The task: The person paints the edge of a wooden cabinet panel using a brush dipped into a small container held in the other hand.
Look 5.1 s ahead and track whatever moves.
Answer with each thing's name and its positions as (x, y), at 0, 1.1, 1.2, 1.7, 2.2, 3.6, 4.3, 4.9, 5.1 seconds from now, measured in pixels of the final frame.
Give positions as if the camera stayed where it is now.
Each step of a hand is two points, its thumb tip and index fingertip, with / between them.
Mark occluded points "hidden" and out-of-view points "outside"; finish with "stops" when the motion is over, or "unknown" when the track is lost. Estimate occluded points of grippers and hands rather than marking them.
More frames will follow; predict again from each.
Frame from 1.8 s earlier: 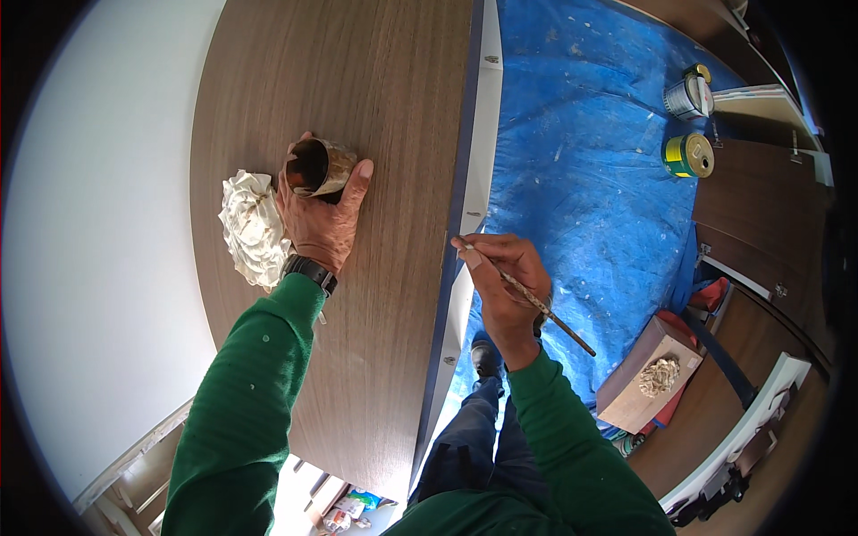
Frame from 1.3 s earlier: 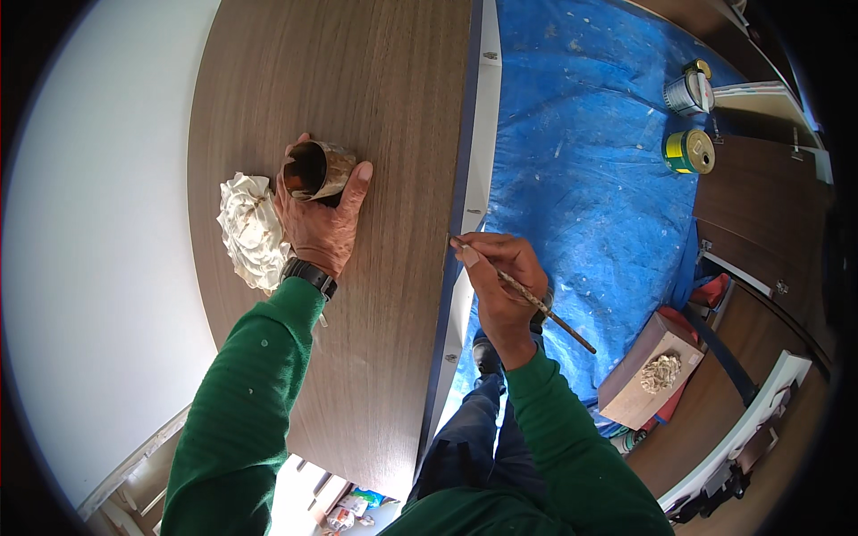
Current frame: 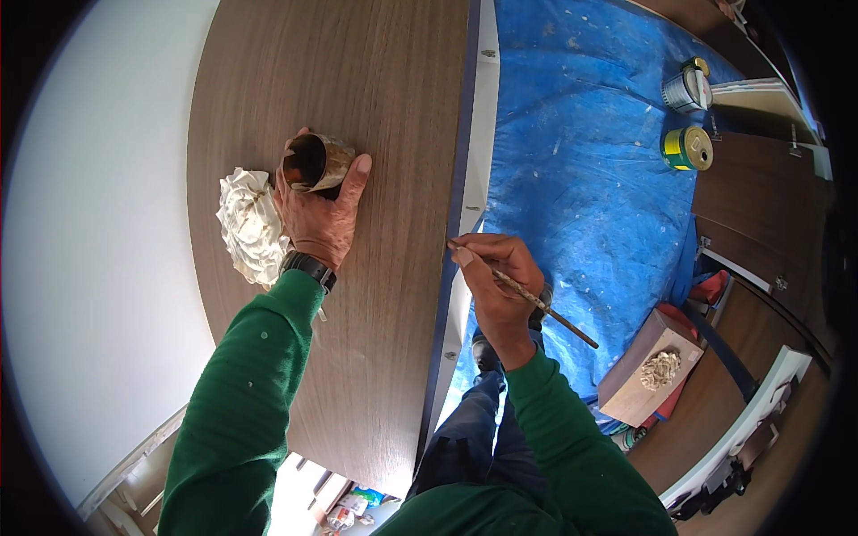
thin paintbrush: (524, 291) (522, 313) (522, 308) (520, 287) (521, 287) (519, 310) (518, 319) (520, 314) (521, 313)
right hand: (462, 254)/(471, 250) (460, 281)/(468, 276) (463, 271)/(471, 266) (464, 245)/(472, 240) (463, 247)/(470, 241) (458, 271)/(466, 266) (458, 285)/(464, 281) (459, 279)/(466, 276) (460, 277)/(466, 274)

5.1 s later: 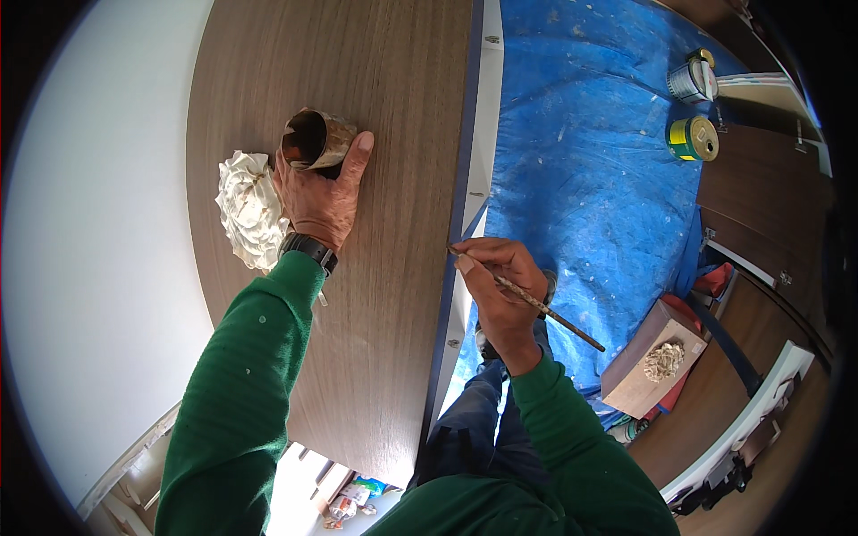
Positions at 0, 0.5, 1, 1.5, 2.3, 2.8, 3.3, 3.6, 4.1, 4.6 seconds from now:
thin paintbrush: (528, 297) (529, 297) (529, 273) (529, 277) (523, 298) (523, 306) (522, 303) (524, 305) (522, 306) (521, 312)
right hand: (464, 260)/(471, 257) (466, 260)/(473, 256) (469, 232)/(478, 226) (468, 234)/(475, 229) (461, 260)/(470, 255) (465, 267)/(473, 261) (462, 264)/(470, 259) (465, 266)/(473, 260) (461, 268)/(469, 263) (460, 275)/(468, 271)

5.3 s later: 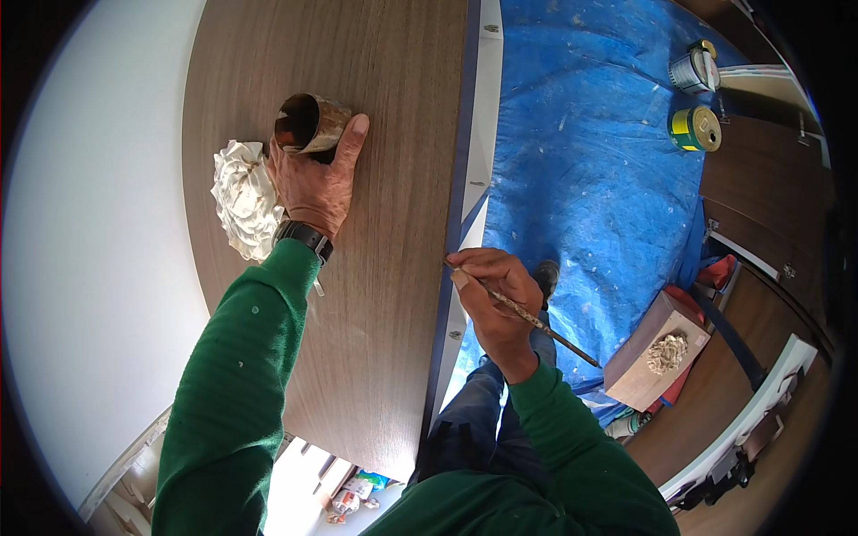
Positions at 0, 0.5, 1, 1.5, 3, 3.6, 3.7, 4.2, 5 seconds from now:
thin paintbrush: (523, 312) (523, 300) (521, 308) (519, 315) (516, 323) (520, 328) (518, 326) (519, 331) (515, 338)
right hand: (460, 276)/(467, 273) (463, 259)/(472, 253) (460, 270)/(467, 267) (456, 281)/(464, 275) (457, 289)/(465, 284) (458, 294)/(465, 291) (457, 294)/(466, 288) (457, 299)/(466, 295) (457, 306)/(462, 304)

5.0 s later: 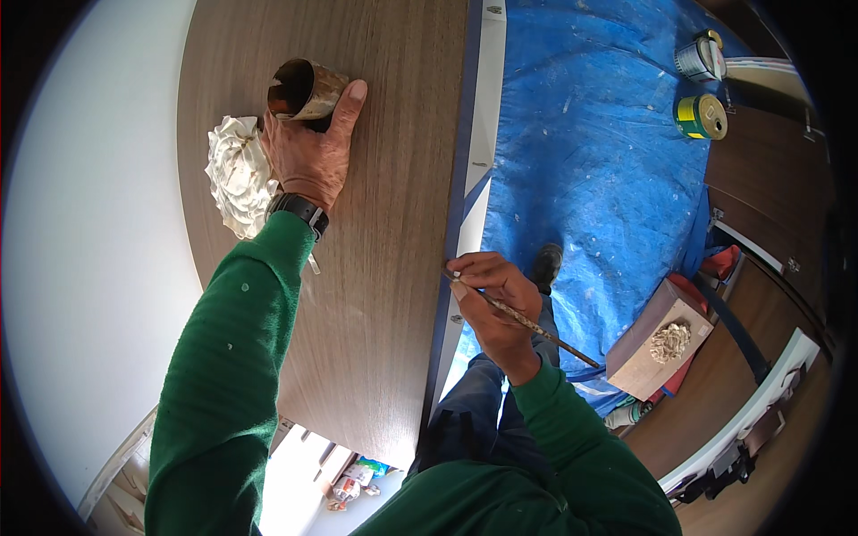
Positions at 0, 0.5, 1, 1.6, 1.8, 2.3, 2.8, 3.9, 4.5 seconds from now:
small paint-stained container: (306, 90) (306, 93) (305, 94) (283, 98) (309, 174) (390, 436) outside outside (327, 382)
thin paintbrush: (521, 319) (523, 324) (544, 337) (604, 420) (604, 446) outside outside outside outside
left hand: (368, 93)/(308, 82) (366, 93)/(306, 83) (365, 92)/(305, 83) (331, 92)/(311, 86) (361, 189)/(336, 162) (425, 451)/(393, 425) outside outside (376, 399)/(339, 368)
right hand: (460, 285)/(465, 283) (458, 295)/(469, 287) (484, 309)/(496, 300) (559, 394)/(567, 389) (564, 424)/(571, 416) (505, 534)/(503, 535) outside outside outside

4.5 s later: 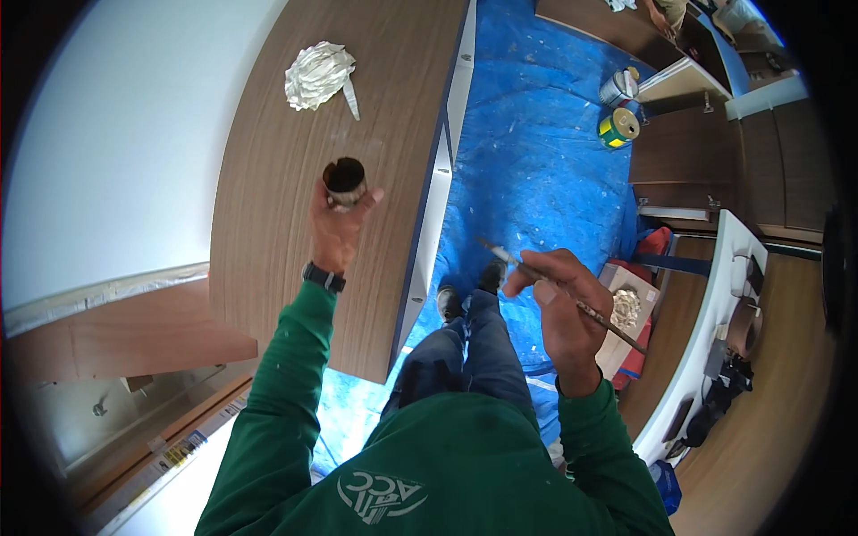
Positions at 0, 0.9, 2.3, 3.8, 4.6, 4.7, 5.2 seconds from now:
small paint-stained container: (345, 181) (368, 88) stops
thin paintbrush: (563, 293) (484, 155) (480, 154) (480, 155) (478, 161) (478, 162) (477, 168)
left hand: (381, 194)/(355, 178) (401, 96)/(365, 75) stops
right hand: (530, 284)/(526, 257) (447, 136)/(453, 132) (443, 133)/(449, 133) (443, 133)/(447, 132) (441, 140)/(447, 140) (441, 141)/(447, 141) (439, 147)/(445, 147)

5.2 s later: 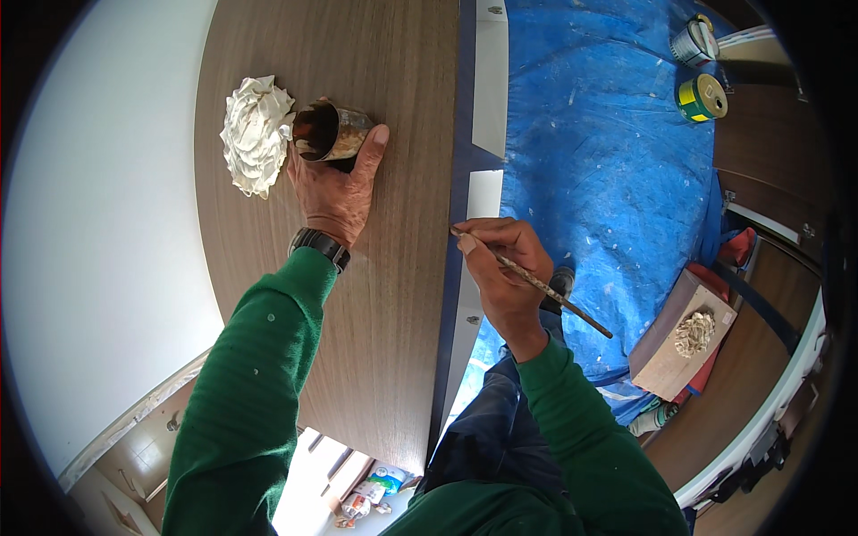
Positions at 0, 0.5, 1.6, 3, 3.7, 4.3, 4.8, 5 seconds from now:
thin paintbrush: (532, 280) (530, 290) (524, 318) (522, 318) (518, 332) (516, 341) (526, 310) (524, 299)
right hand: (466, 240)/(477, 237) (464, 249)/(474, 247) (460, 283)/(468, 278) (461, 282)/(469, 278) (459, 298)/(467, 295) (455, 311)/(463, 307) (468, 274)/(478, 270) (465, 260)/(475, 255)

